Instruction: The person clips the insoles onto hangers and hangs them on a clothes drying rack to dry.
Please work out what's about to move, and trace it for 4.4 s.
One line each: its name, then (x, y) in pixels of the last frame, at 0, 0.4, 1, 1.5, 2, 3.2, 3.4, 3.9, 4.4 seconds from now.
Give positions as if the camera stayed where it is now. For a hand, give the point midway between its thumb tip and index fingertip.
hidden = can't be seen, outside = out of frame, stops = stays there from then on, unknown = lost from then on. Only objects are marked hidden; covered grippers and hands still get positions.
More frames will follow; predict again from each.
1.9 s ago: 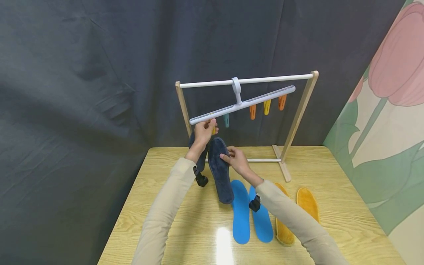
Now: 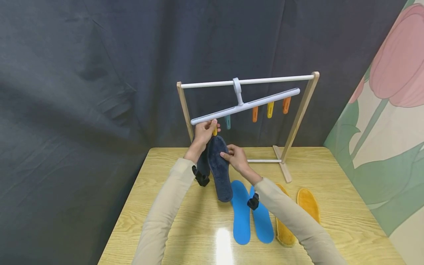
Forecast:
left hand: (222, 121) (222, 122) (223, 122) (223, 123) (223, 123) (221, 130) (218, 133) (218, 130) (234, 127)

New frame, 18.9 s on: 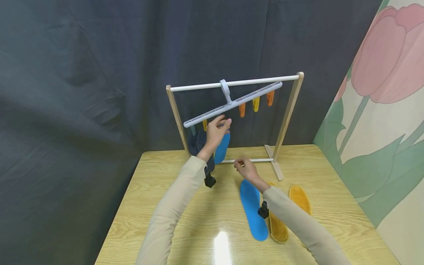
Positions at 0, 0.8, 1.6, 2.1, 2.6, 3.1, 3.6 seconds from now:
left hand: (233, 117) (231, 119) (235, 119) (240, 117) (246, 112) (247, 112) unknown
right hand: (239, 162) (248, 176) (253, 183) (255, 186) stops

